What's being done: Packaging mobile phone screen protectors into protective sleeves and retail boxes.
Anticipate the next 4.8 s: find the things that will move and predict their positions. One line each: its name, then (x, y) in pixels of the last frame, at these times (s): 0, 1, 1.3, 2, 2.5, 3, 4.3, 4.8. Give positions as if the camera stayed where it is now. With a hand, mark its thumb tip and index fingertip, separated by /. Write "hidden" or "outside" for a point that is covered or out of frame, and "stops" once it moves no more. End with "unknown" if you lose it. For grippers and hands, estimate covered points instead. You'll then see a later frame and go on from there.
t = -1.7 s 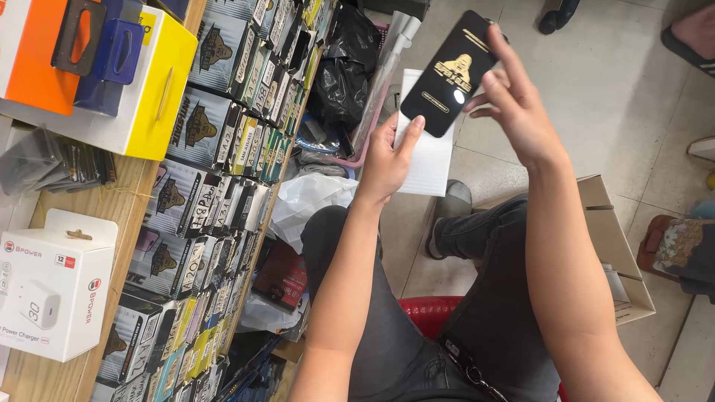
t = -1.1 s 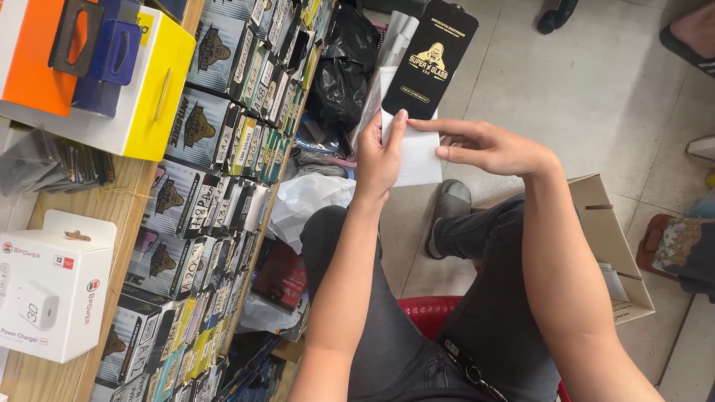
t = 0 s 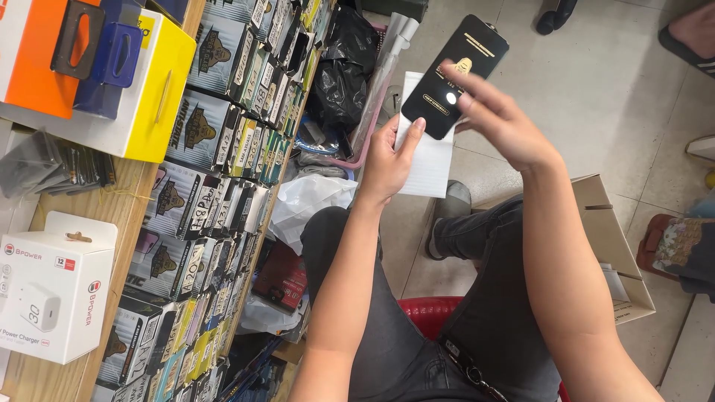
black glass screen protector with gold logo: (455, 76) (464, 83) (456, 78) (456, 79) (433, 62) (457, 81) (461, 79) (445, 72)
left hand: (422, 121)/(431, 114) (429, 126)/(437, 128) (424, 121)/(433, 112) (425, 123)/(433, 114) (403, 114)/(410, 120) (427, 126)/(434, 125) (429, 117)/(434, 125) (413, 117)/(422, 122)
right hand: (461, 100)/(443, 70) (476, 81)/(463, 47) (456, 106)/(453, 55) (487, 74)/(510, 24) (439, 147)/(413, 119) (485, 75)/(506, 27) (453, 113)/(433, 88) (452, 120)/(436, 79)

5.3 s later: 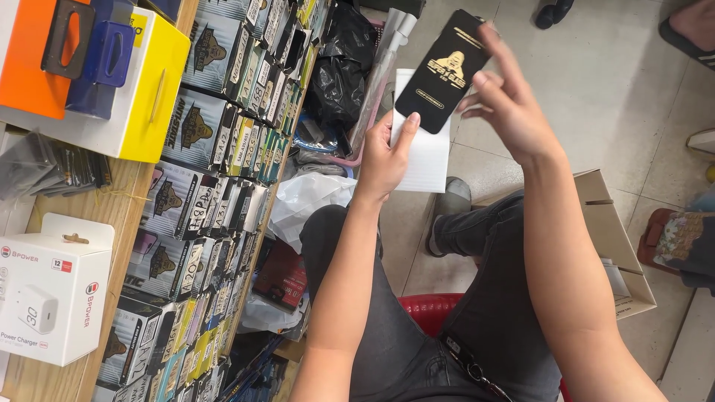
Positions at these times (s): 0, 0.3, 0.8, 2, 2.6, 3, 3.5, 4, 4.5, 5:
black glass screen protector with gold logo: (446, 70) (460, 75) (527, 38) (472, 80) hidden hidden hidden hidden hidden hidden
single white protective sleeve: (426, 150) (433, 157) (434, 137) (439, 150) (446, 145) (468, 147) (477, 152) (477, 152) (482, 152) (519, 149)
stack of white sleeved screen protectors: (616, 279) (616, 279) (616, 279) (616, 279) (616, 279) (616, 279) (611, 267) (612, 263) (600, 269) outside
left hand: (416, 116)/(418, 132) (434, 128)/(433, 119) (422, 122)/(411, 149) (433, 128)/(439, 136) (445, 120)/(451, 117) (463, 124)/(466, 135) (472, 129)/(457, 149) (473, 129)/(469, 145) (480, 134)/(484, 132) (498, 134)/(511, 124)
right hand: (475, 77)/(485, 29) (463, 88)/(457, 72) (522, 50)/(528, 34) (479, 79)/(495, 37) (561, 111)/(550, 102) (613, 279)/(635, 281) (597, 291)/(616, 288) (591, 286)/(620, 279) (596, 291)/(599, 279) outside

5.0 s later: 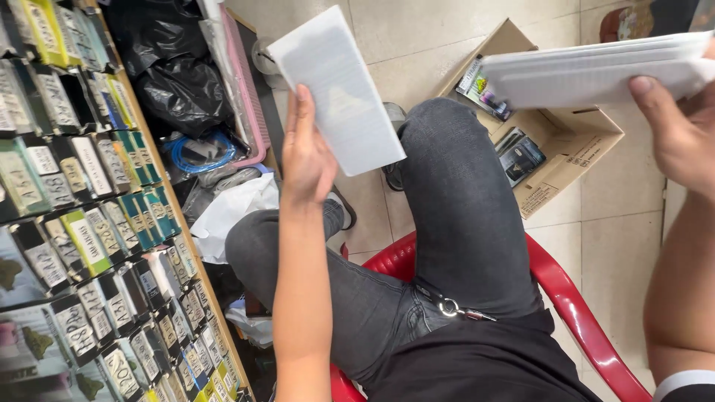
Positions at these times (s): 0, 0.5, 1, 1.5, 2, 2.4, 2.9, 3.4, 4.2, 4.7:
stack of white sleeved screen protectors: (592, 74) (358, 163) (305, 129) (300, 123) (270, 137) (202, 167) (115, 211) (110, 211) (97, 169) hidden
black and silver anti-static glass retail box: (480, 92) (479, 89) (478, 86) (483, 89) (497, 82) (342, 31) (265, 139) (277, 160) (276, 145) (265, 131)
left hand: (301, 93)/(313, 69) (338, 136)/(419, 130) (282, 106)/(354, 114) (266, 101)/(273, 65) (215, 112)/(234, 70) (158, 155)/(134, 118) (72, 205)/(89, 163) (108, 193)/(57, 190) (142, 168)/(142, 119) (157, 163)/(169, 121)
right hand: (639, 73)/(635, 44) (386, 139)/(380, 120) (478, 93)/(485, 87) (470, 113)/(493, 75) (471, 108)/(502, 76) (319, 109)/outside (268, 203)/(219, 131) (269, 211)/(232, 139) (231, 152)/(212, 128) (239, 115)/(235, 120)

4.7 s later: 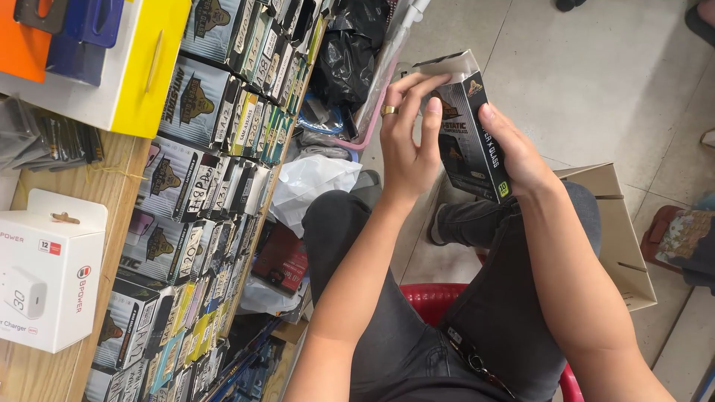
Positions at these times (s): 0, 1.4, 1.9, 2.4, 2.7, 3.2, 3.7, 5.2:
black and silver anti-static glass retail box: (467, 130) (469, 141) (475, 144) (469, 146) (466, 151) (467, 152) (467, 138) (473, 136)
left hand: (431, 102)/(449, 79) (421, 91)/(428, 87) (436, 99)/(433, 93) (436, 94)/(441, 87) (442, 97)/(440, 93) (443, 100)/(448, 93) (427, 95)/(445, 77) (468, 121)/(453, 88)
right hand: (482, 107)/(452, 108) (499, 104)/(459, 102) (502, 95)/(460, 119) (487, 97)/(448, 124) (477, 113)/(444, 138) (479, 110)/(442, 133) (504, 92)/(451, 100) (536, 90)/(503, 71)

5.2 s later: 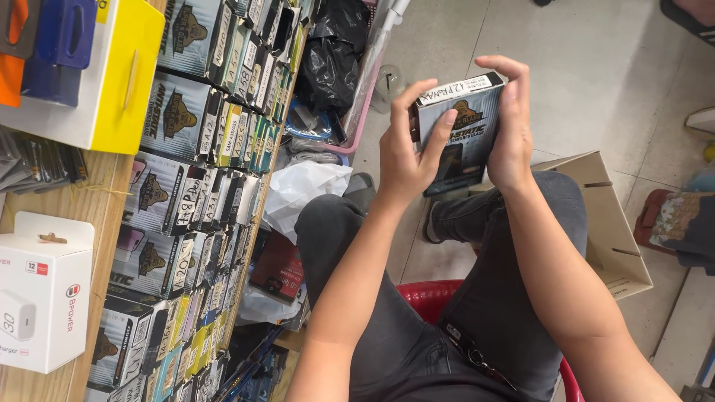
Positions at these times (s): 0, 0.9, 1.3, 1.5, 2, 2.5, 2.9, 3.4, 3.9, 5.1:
black and silver anti-static glass retail box: (458, 132) (610, 146) (560, 276) (550, 273) (545, 270) hidden hidden hidden (582, 343) (582, 343)
blue, red and yellow retail box: hidden hidden hidden hidden hidden hidden outside outside outside (397, 344)
left hand: (449, 117)/(433, 86) (452, 112)/(456, 87) (482, 111)/(483, 87) (475, 110)/(476, 88) (435, 145)/(433, 123) (443, 241)/(443, 223) (432, 291)/(438, 265) (429, 274)/(439, 262) (408, 249)/(420, 237) (381, 331)/(363, 275)
right hand: (512, 83)/(480, 67) (665, 149)/(668, 136) (584, 269)/(598, 257) (569, 261)/(584, 253) (565, 264)/(584, 251) unknown

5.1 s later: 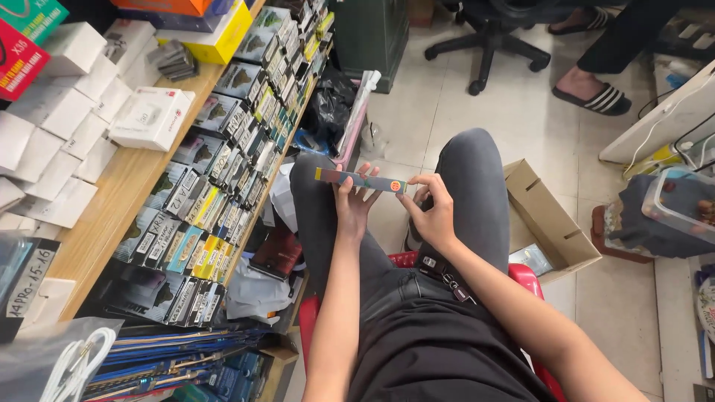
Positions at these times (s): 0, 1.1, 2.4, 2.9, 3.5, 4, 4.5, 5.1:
blue, red and yellow retail box: (360, 181) (356, 187) (356, 192) (359, 190) (376, 185) (392, 188) (381, 190) (347, 191)
left hand: (350, 177)/(341, 163) (339, 179)/(349, 175) (341, 181)/(363, 179) (346, 179)/(363, 185) (370, 184)/(343, 165) (413, 211)/(354, 155) (398, 211)/(336, 156) (348, 202)/(289, 160)
right hand: (402, 195)/(412, 185) (397, 199)/(401, 185) (392, 205)/(397, 201) (399, 200)/(394, 193) (418, 189)/(418, 188) (418, 188)/(401, 182) (415, 189)/(401, 185) (419, 186)/(411, 180)

